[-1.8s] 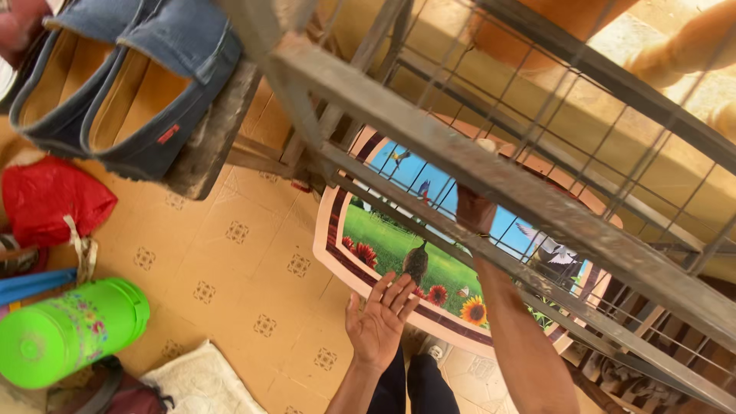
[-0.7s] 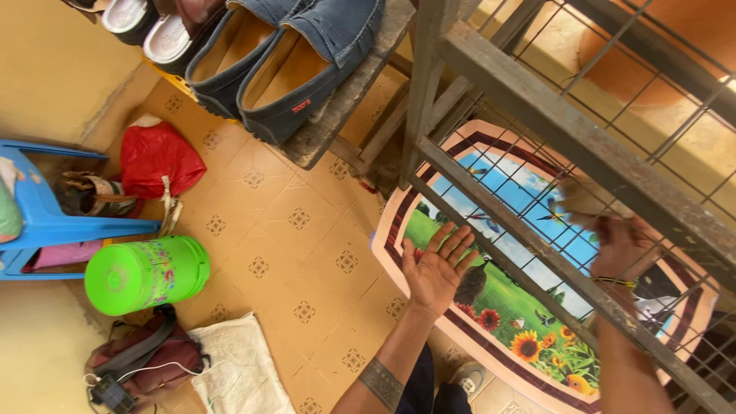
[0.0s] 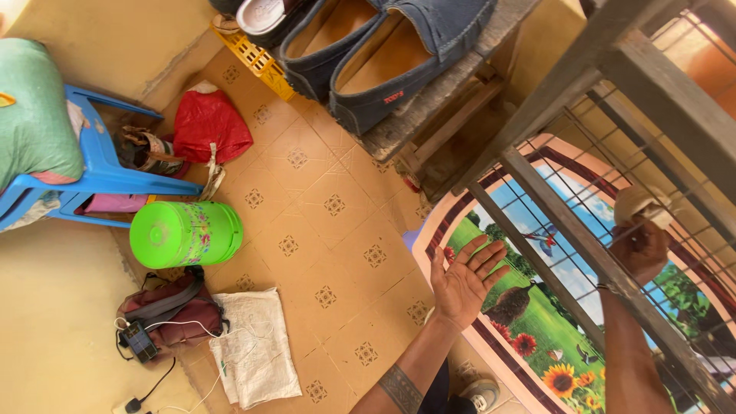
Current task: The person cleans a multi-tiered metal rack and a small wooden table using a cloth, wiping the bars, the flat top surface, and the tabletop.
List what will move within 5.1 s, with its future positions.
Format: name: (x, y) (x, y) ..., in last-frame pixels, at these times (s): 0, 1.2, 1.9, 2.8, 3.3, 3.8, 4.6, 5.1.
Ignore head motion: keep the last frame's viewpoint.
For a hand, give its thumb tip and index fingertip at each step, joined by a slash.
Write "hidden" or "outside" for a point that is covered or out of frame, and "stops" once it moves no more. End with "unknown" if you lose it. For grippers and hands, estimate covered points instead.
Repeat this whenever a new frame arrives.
beige cleaning cloth: (639, 207) (612, 184) (555, 94) (507, 191) (530, 269) (593, 367) outside outside
left hand: (437, 247)/(486, 237) (453, 221)/(495, 212) (449, 210)/(491, 202) (431, 228)/(474, 219) (419, 293)/(461, 278) (455, 378)/(504, 365) outside outside
right hand: (634, 226)/(632, 220) (639, 182)/(651, 178) (560, 126)/(561, 125) (498, 214)/(495, 198) (526, 298)/(518, 282) (590, 399)/(583, 380) outside outside

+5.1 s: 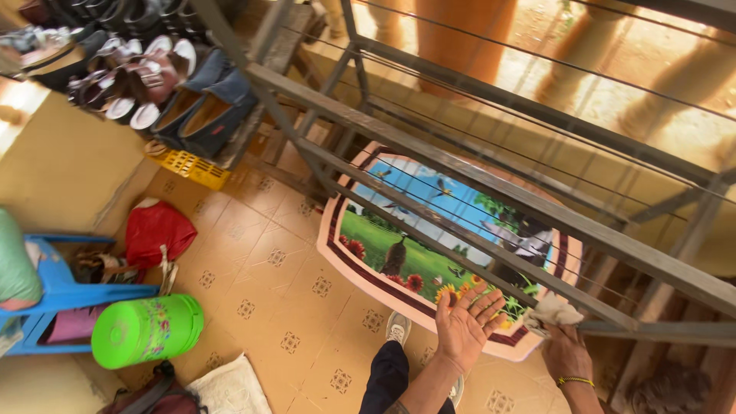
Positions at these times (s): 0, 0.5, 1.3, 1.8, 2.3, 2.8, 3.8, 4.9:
beige cleaning cloth: (554, 313) (558, 381) outside outside outside outside outside outside
left hand: (445, 291)/(484, 285) (489, 301)/(535, 309) outside outside outside (697, 405)/outside outside outside
right hand: (547, 334)/(543, 317) (568, 393)/(568, 377) outside outside outside outside outside outside

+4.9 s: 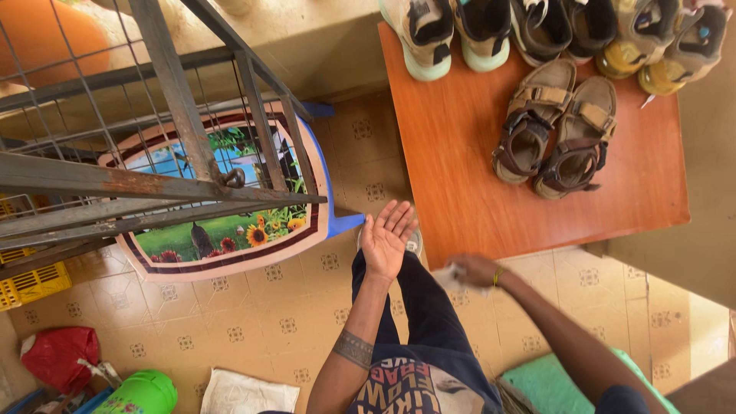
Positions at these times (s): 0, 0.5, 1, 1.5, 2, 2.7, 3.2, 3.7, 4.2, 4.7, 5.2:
beige cleaning cloth: (458, 276) (459, 137) (460, 138) (483, 273) (489, 212) (600, 188) (520, 226) (674, 190) (587, 183) (699, 136) (591, 143)
left hand: (368, 216)/(395, 202) (361, 211)/(388, 195) (361, 203)/(389, 190) (397, 203)/(423, 195) (426, 211)/(452, 205) (428, 211)/(451, 208) (441, 205)/(461, 201) (440, 196)/(460, 192) (449, 192)/(469, 188) (448, 189)/(469, 187) (462, 193)/(484, 192)
right hand: (455, 279)/(448, 268) (460, 133)/(460, 124) (463, 159)/(460, 151) (493, 280)/(489, 268) (498, 216)/(504, 208) (603, 193)/(617, 185) (533, 226)/(530, 221) (675, 204)/(683, 201) (590, 176)/(590, 173) (695, 153)/(706, 144) (582, 143)/(590, 134)

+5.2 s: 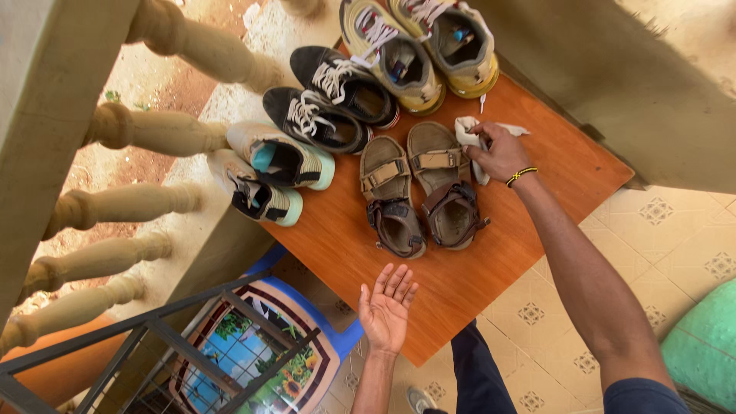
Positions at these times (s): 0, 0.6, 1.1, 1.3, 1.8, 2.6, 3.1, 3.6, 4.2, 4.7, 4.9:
beige cleaning cloth: (481, 140) (574, 148) (563, 221) (531, 255) (445, 315) outside outside outside outside outside outside
left hand: (363, 285)/(391, 265) (363, 299)/(395, 280) (372, 308)/(404, 288) (365, 322)/(398, 301) (339, 377)/(366, 351) outside outside outside outside outside outside
right hand: (469, 149)/(476, 132) (577, 148)/(591, 137) (540, 241)/(552, 221) (509, 276)/(515, 256) (431, 336)/(432, 317) outside outside outside outside outside outside

